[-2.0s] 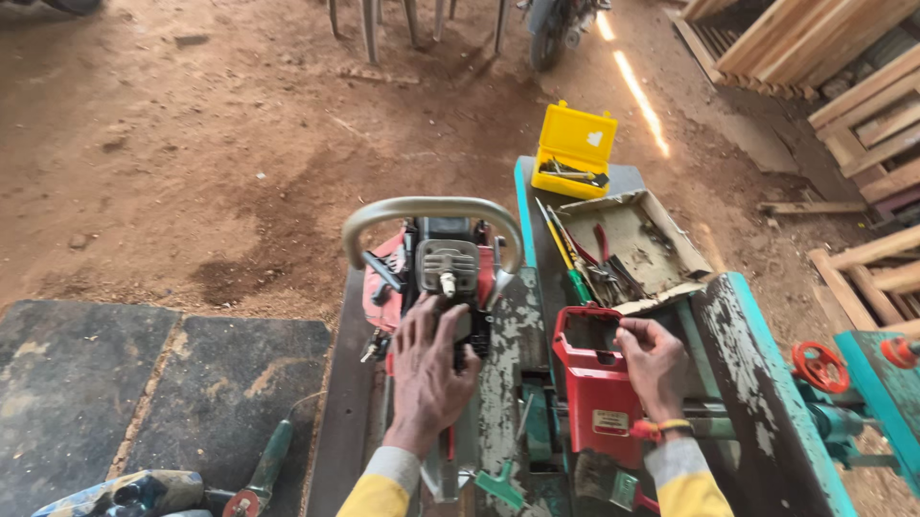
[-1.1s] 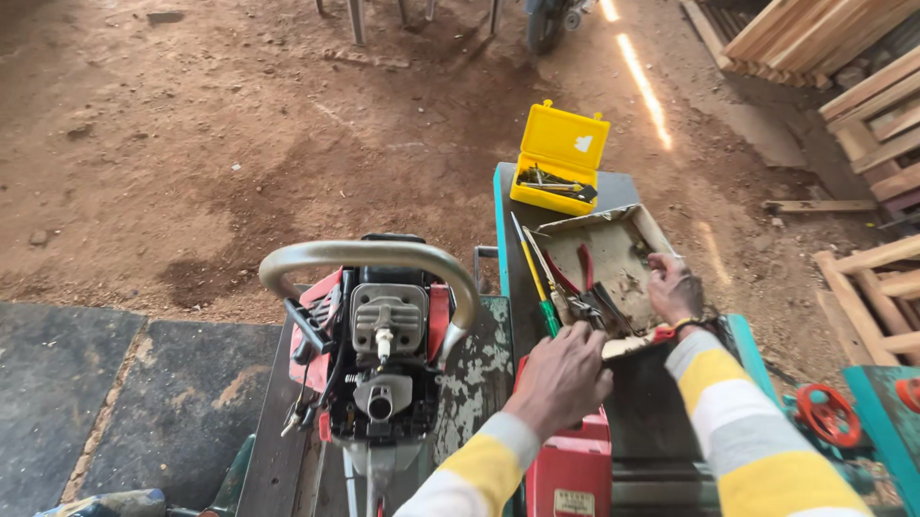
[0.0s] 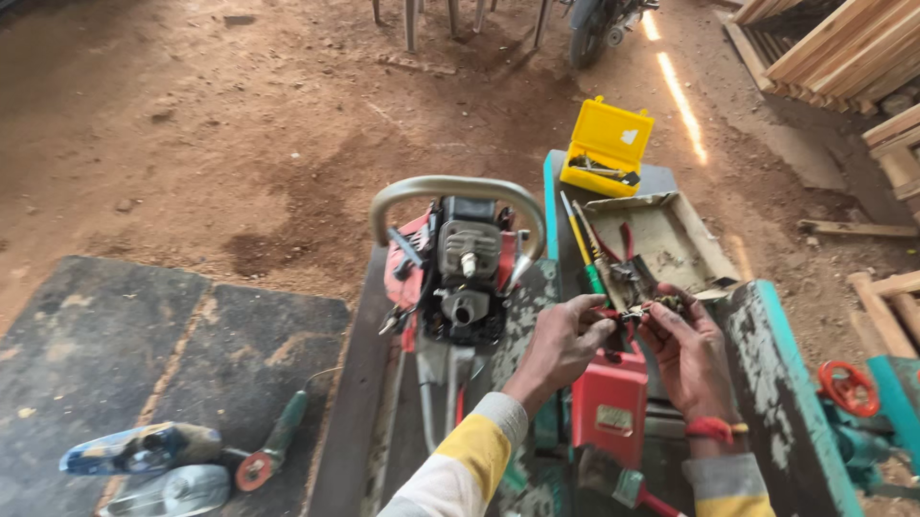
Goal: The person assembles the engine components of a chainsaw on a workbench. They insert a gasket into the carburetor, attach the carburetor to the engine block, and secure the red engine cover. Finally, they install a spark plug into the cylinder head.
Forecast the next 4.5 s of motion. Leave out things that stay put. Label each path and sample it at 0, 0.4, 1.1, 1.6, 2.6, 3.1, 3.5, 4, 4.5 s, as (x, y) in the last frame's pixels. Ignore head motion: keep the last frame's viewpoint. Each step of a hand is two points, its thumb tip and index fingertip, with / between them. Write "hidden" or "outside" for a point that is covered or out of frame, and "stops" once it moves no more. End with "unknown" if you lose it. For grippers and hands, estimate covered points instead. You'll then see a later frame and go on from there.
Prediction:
small metal carburetor part with thin wire rod: (661, 304) (599, 373) (583, 387) (552, 371) (524, 327) (519, 332) (512, 332) stops
left hand: (608, 322)/(604, 299) (578, 341)/(568, 354) (549, 369)/(557, 346) (522, 372)/(523, 315) (456, 283)/(460, 274) stops
right hand: (664, 309)/(665, 287) (604, 366)/(600, 357) (610, 385)/(598, 375) (573, 383)/(565, 361) (506, 348)/(509, 320) (502, 348)/(504, 320) (496, 347)/(500, 322) stops

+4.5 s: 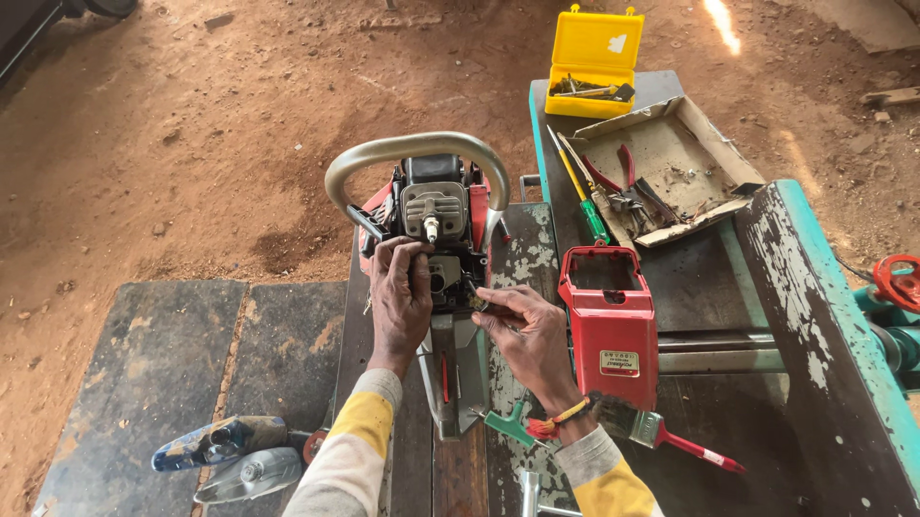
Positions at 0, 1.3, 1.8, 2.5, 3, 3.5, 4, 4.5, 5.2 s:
small metal carburetor part with thin wire rod: (479, 303) (483, 297) (484, 295) (483, 296) (480, 283) (495, 277) (499, 275) (509, 289) (489, 275)
left hand: (423, 257)/(426, 247) (422, 258)/(426, 252) (417, 261)/(426, 254) (417, 261)/(425, 255) (418, 259)/(426, 252) (426, 263)/(432, 252) (433, 264)/(438, 257) stops
right hand: (478, 317)/(477, 289) (484, 311)/(483, 283) (485, 311)/(485, 284) (485, 312)/(484, 286) (480, 297)/(476, 273) (501, 289)/(499, 265) (504, 285)/(505, 263) (512, 288)/(517, 278) (493, 281)/(496, 265)

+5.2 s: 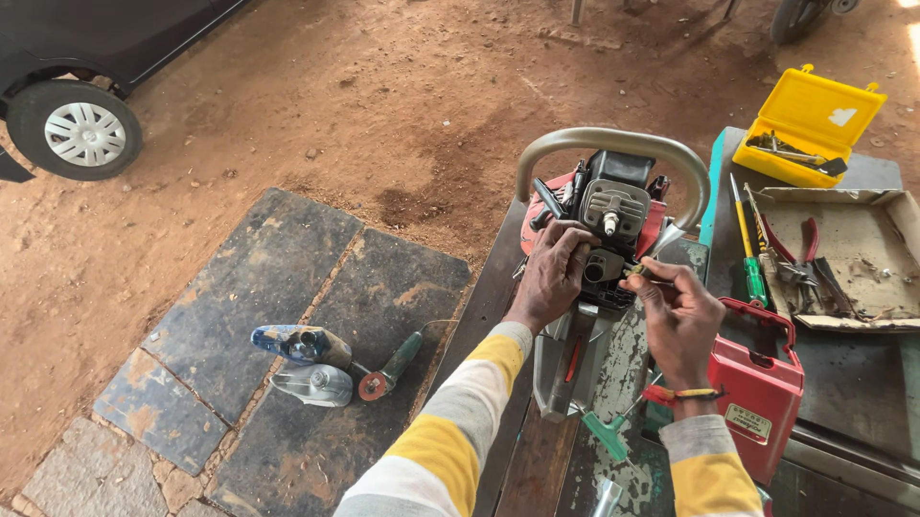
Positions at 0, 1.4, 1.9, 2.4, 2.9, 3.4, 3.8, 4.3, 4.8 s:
small metal carburetor part with thin wire rod: (634, 271) (625, 304) (637, 308) (623, 311) (621, 297) (618, 305) (617, 305) (620, 302) (633, 305)
left hand: (586, 246)/(594, 241) (588, 246)/(594, 239) (594, 257)/(596, 247) (616, 278)/(612, 261) (614, 283)/(608, 272) (612, 279)/(605, 273) (610, 270)/(602, 264) stops
right hand: (637, 278)/(644, 264) (621, 306)/(633, 299) (634, 321)/(652, 313) (618, 329)/(633, 315) (633, 284)/(627, 275) (625, 285)/(619, 291) (625, 290)/(621, 292) (629, 306)/(624, 293) (634, 307)/(631, 296)

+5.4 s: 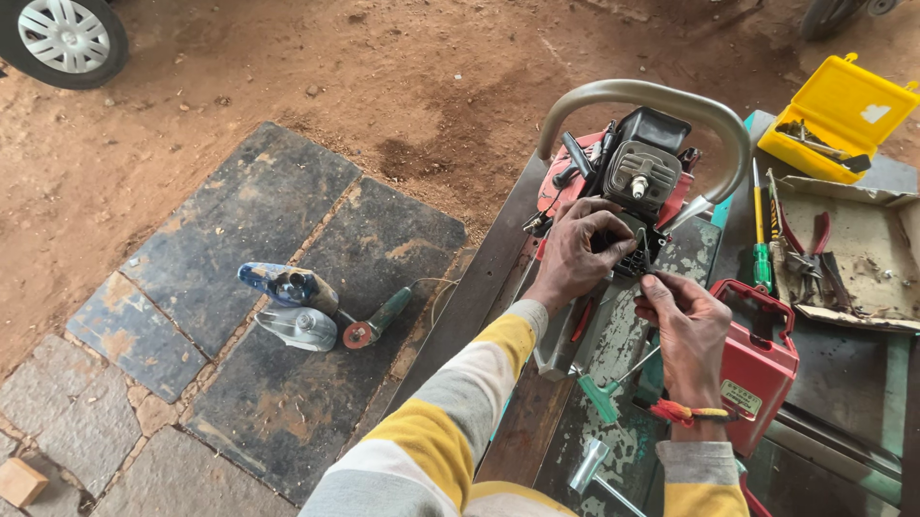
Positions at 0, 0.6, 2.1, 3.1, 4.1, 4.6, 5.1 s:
small metal carburetor part with thin wire rod: (648, 277) hidden hidden hidden (668, 245) (679, 250) (655, 260)
left hand: (631, 248)/(626, 234) (726, 317)/(691, 208) outside outside (648, 217)/(664, 159) (638, 211)/(663, 164) (619, 207)/(659, 159)
right hand: (650, 279)/(650, 270) (773, 313)/(758, 287) (736, 310)/(722, 287) (742, 311)/(726, 288) (660, 254)/(664, 241) (678, 253)/(680, 235) (658, 269)/(664, 258)

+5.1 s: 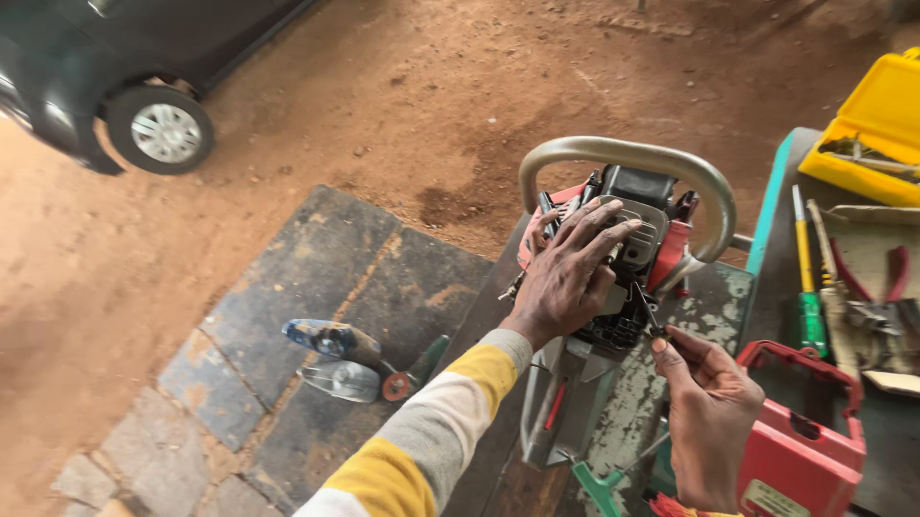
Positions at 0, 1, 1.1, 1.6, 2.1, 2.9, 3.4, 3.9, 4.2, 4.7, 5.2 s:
small metal carburetor part with thin wire rod: (657, 332) (637, 329) (636, 329) (634, 325) (638, 333) (636, 332) (639, 320) (646, 311) (639, 301) (642, 316) (636, 314)
right hand: (660, 344)/(670, 328) (636, 341)/(648, 323) (636, 340)/(648, 324) (636, 337)/(647, 323) (639, 343)/(651, 327) (634, 343)/(645, 330) (638, 327)/(647, 319) (648, 313)/(651, 305) (647, 288)/(649, 292) (651, 320)/(649, 314) (645, 324)/(643, 308)

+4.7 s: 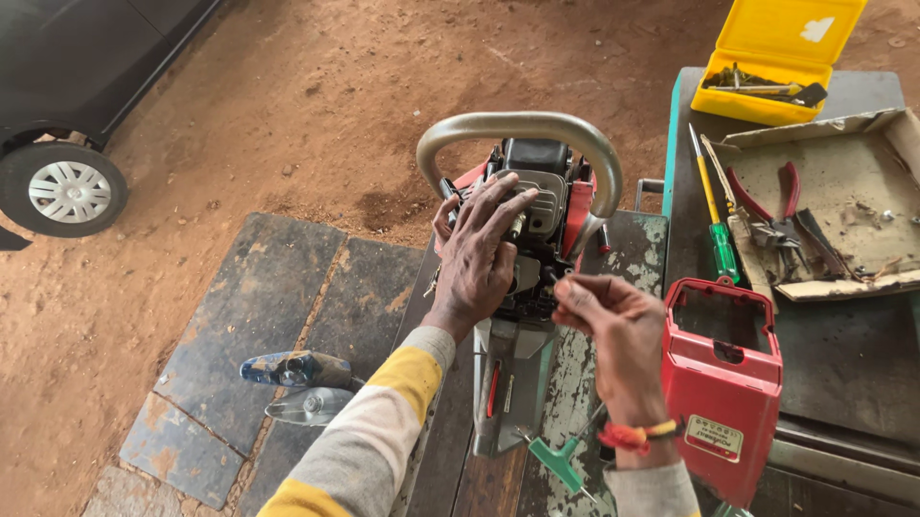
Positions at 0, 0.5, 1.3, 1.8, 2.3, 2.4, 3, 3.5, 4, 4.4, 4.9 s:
small metal carburetor part with thin wire rod: (561, 284) (556, 284) (552, 297) (543, 297) (548, 291) (554, 281) (555, 292) (540, 307) (554, 322) (563, 329) (576, 318)
left hand: (502, 249)/(533, 188) (502, 249)/(531, 190) (502, 251)/(533, 190) (497, 249)/(527, 187) (494, 249)/(526, 185) (495, 246)/(525, 185) (492, 250)/(524, 188) (498, 248)/(525, 186) (533, 233)/(529, 185) (485, 215)/(510, 188) (484, 218)/(507, 186)
right hand: (569, 287)/(567, 281) (565, 291)/(562, 277) (553, 309)/(560, 282) (555, 303)/(547, 281) (559, 294)/(546, 276) (580, 281)/(557, 278) (579, 289)/(557, 276) (545, 311)/(546, 304) (561, 325)/(564, 319) (571, 337)/(569, 332) (589, 326)/(580, 332)

